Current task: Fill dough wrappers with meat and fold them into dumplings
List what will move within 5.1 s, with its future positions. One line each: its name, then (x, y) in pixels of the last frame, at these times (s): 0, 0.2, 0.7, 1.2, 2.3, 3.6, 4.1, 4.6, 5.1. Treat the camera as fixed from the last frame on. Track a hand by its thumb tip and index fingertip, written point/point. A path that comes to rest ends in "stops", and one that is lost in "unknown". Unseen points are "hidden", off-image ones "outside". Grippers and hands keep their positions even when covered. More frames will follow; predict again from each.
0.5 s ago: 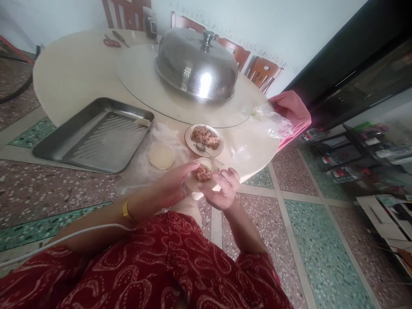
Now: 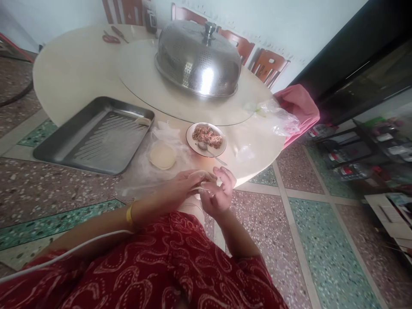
dumpling (dough wrapper with meat filling): (205, 179) (204, 180) (208, 175) (206, 175) (202, 176) (191, 176) (187, 179) (188, 176) (191, 176)
right hand: (204, 187)/(201, 187) (208, 183)/(205, 182) (207, 178)/(215, 160) (204, 177)/(200, 169) (211, 177)/(204, 174) (197, 181)/(194, 172) (193, 182)/(189, 177) (197, 179)/(195, 174) (199, 175)/(196, 172)

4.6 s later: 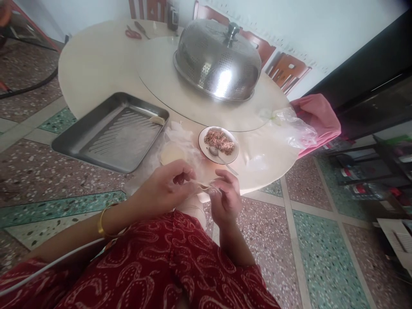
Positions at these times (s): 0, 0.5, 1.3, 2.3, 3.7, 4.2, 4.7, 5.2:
dumpling (dough wrapper with meat filling): (202, 186) (205, 186) (201, 189) (198, 192) (201, 192) (196, 189) (195, 181) (188, 175)
left hand: (195, 183)/(192, 185) (196, 190)/(197, 192) (192, 181)/(190, 185) (192, 184)/(188, 190) (192, 194)/(201, 196) (190, 188)/(188, 189) (188, 180)/(187, 182) (193, 171)/(198, 169)
right hand: (211, 189)/(210, 185) (213, 186)/(211, 182) (206, 192)/(204, 188) (199, 195)/(195, 192) (197, 194)/(194, 184) (199, 191)/(197, 188) (199, 182)/(195, 176) (206, 169)/(200, 153)

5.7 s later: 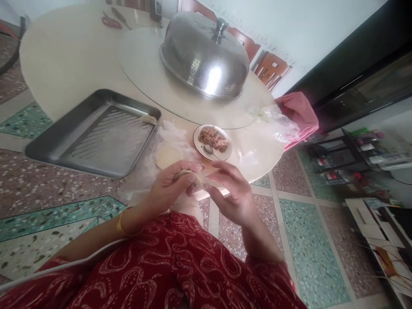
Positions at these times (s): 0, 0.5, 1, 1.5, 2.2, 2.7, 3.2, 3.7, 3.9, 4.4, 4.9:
dumpling (dough wrapper with meat filling): (194, 177) (201, 178) (199, 178) (194, 177) (201, 184) (201, 184) (199, 178) (205, 181) (208, 182) (220, 198) (221, 206)
left hand: (194, 175)/(197, 173) (202, 182)/(202, 178) (202, 181)/(198, 178) (200, 181)/(200, 174) (203, 186)/(204, 182) (205, 187)/(206, 185) (206, 183)/(204, 175) (210, 182)/(209, 180) (211, 183)/(211, 181) (221, 200)/(224, 203) (224, 206)/(225, 205)
right hand: (209, 186)/(205, 178) (213, 176)/(210, 176) (207, 176)/(204, 177) (206, 183)/(195, 178) (215, 187)/(211, 185) (211, 179)/(208, 182) (212, 184)/(204, 179) (212, 186)/(216, 180) (214, 185)/(215, 183) (235, 173)/(214, 166) (229, 178)/(212, 172)

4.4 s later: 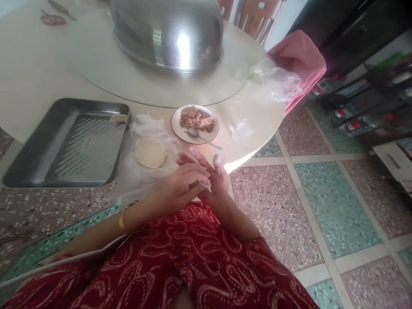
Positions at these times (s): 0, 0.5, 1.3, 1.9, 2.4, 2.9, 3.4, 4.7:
dumpling (dough wrapper with meat filling): (203, 184) (208, 191) (212, 190) (213, 190) (214, 189) (211, 187) (208, 186) (208, 184)
left hand: (203, 185)/(208, 188) (210, 190)/(211, 190) (215, 190)/(214, 191) (214, 193)/(212, 195) (218, 194)/(214, 196) (210, 189)/(209, 189) (205, 184)/(203, 186) (200, 183)/(196, 183)
right hand: (216, 153)/(192, 151) (214, 159)/(193, 158) (221, 162)/(198, 154) (220, 163)/(199, 162) (221, 163)/(200, 163) (218, 167)/(202, 159) (220, 168)/(205, 159) (226, 170)/(214, 158)

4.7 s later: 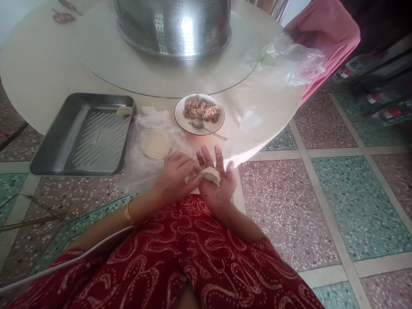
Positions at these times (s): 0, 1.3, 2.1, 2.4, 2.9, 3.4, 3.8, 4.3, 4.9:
dumpling (dough wrapper with meat filling): (210, 175) (211, 175) (209, 177) (209, 177) (210, 180) (211, 183) stops
left hand: (202, 174)/(198, 174) (200, 175)/(195, 177) (204, 176)/(199, 176) (205, 177)/(204, 176) (207, 179)/(208, 178) (210, 182)/(210, 184) (208, 184)/(208, 186) (210, 186)/(206, 189) (215, 191)/(213, 191)
right hand: (230, 161)/(217, 148) (233, 160)/(218, 145) (225, 161)/(212, 149) (226, 161)/(211, 149) (222, 162)/(208, 150) (217, 163)/(205, 151) (215, 163)/(199, 149) (215, 161)/(199, 152) (217, 162)/(204, 153)

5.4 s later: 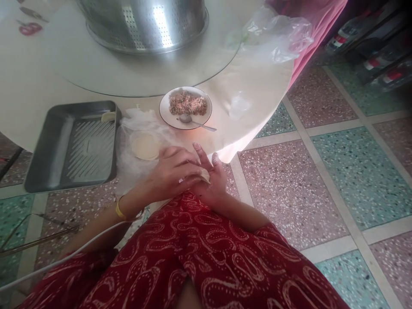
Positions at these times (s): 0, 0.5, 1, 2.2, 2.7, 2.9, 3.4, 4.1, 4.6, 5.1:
dumpling (dough wrapper with meat filling): (203, 176) (204, 176) (204, 178) (201, 171) (191, 173) (180, 173) (89, 127) (116, 125) (113, 125) (110, 125)
left hand: (200, 175)/(201, 173) (203, 176)/(204, 178) (205, 179)/(203, 182) (190, 173)/(187, 172) (186, 177)/(193, 164) (171, 176)/(185, 167) (90, 137)/(100, 129) (113, 129)/(119, 127) unknown
right hand: (211, 154)/(193, 144) (209, 155)/(191, 145) (208, 156)/(192, 148) (220, 150)/(202, 140) (203, 150)/(185, 139) (187, 150)/(170, 140) (171, 142)/(154, 134) (183, 138)/(165, 129) (186, 137)/(170, 129) (187, 137)/(171, 130)

